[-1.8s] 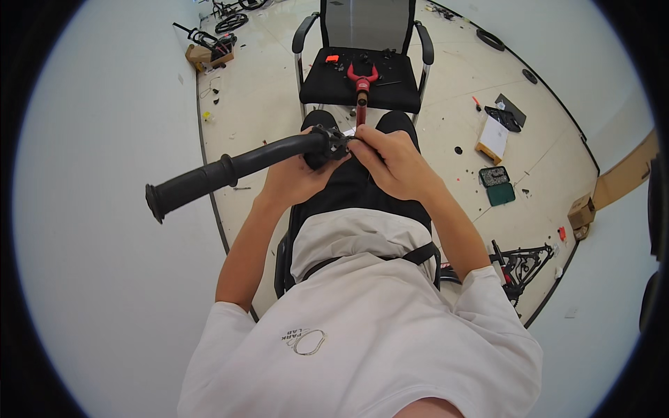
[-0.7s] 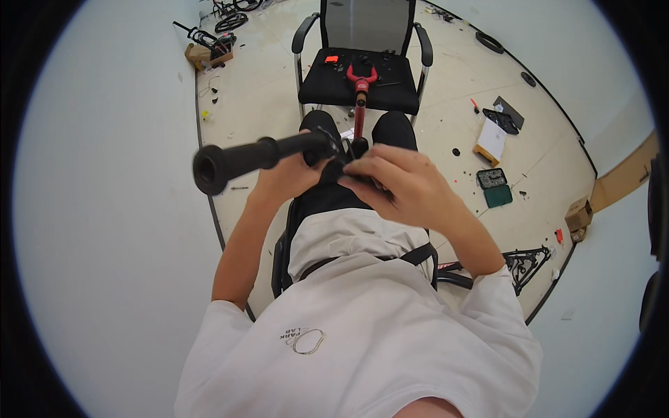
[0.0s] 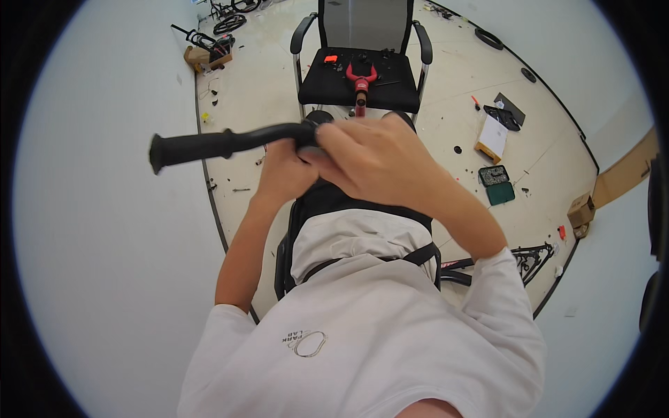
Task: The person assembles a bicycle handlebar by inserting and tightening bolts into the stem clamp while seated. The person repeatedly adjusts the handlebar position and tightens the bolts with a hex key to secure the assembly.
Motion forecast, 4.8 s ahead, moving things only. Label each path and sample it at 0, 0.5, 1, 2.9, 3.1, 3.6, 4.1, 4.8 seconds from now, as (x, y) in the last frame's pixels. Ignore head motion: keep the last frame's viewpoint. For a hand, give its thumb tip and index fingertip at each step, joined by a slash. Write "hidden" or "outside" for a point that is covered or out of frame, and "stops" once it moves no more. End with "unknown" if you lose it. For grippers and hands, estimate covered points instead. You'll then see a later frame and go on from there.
black handlebar with stem clamp: (311, 134) (310, 129) (327, 157) (335, 164) (332, 162) (292, 122) (300, 148) (319, 141)
hex key: (345, 132) (342, 118) (337, 121) (325, 122) (332, 126) (318, 107) hidden hidden
left hand: (326, 153)/(317, 143) (332, 147)/(320, 136) (336, 173)/(326, 161) (354, 192)/(346, 180) (353, 186)/(341, 168) (316, 133)/(309, 138) (331, 153)/(325, 153) (341, 161)/(331, 163)
right hand: (317, 144)/(344, 146) (364, 117)/(380, 135) (318, 92)/(341, 105) (298, 96)/(307, 106) (317, 95)/(330, 111) (355, 119)/(371, 128) (281, 138)/(311, 119) (243, 101)/(257, 103)

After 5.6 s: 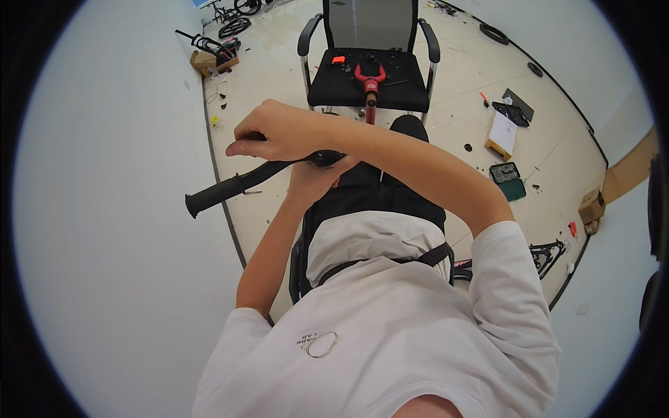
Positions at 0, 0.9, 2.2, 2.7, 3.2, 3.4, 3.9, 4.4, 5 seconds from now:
black handlebar with stem clamp: (322, 156) (311, 147) (305, 158) (315, 160) (322, 163) (330, 166) (342, 170) (347, 165) (350, 166)
hex key: hidden (282, 119) hidden hidden hidden hidden (334, 116) (345, 122) (345, 122)
left hand: (355, 159)/(341, 163) (333, 151)/(319, 138) (334, 158)/(328, 145) (337, 159)/(329, 148) (343, 165)/(341, 149) (352, 170)/(343, 157) (356, 172)/(339, 161) (346, 169)/(333, 158) (337, 169)/(334, 166)
right hand: (231, 151)/(259, 148) (281, 123)/(313, 135) (272, 137)/(269, 136) (282, 145)/(280, 142) (281, 148)/(273, 144) (289, 134)/(281, 131) (328, 82)/(328, 107) (341, 84)/(338, 103) (347, 91)/(347, 106)

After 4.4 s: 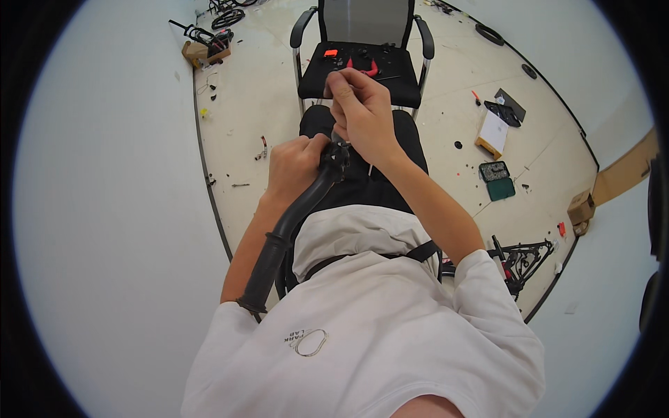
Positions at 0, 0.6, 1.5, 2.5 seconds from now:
black handlebar with stem clamp: (336, 159) (338, 160) (342, 175) (350, 174)
hex key: (334, 115) (335, 115) (325, 135) (352, 125)
left hand: (335, 163)/(322, 152) (326, 163)/(323, 160) (356, 186)/(351, 167) (350, 180)/(335, 170)
right hand: (332, 76)/(328, 96) (338, 84)/(337, 99) (315, 117)/(324, 136) (356, 85)/(352, 108)

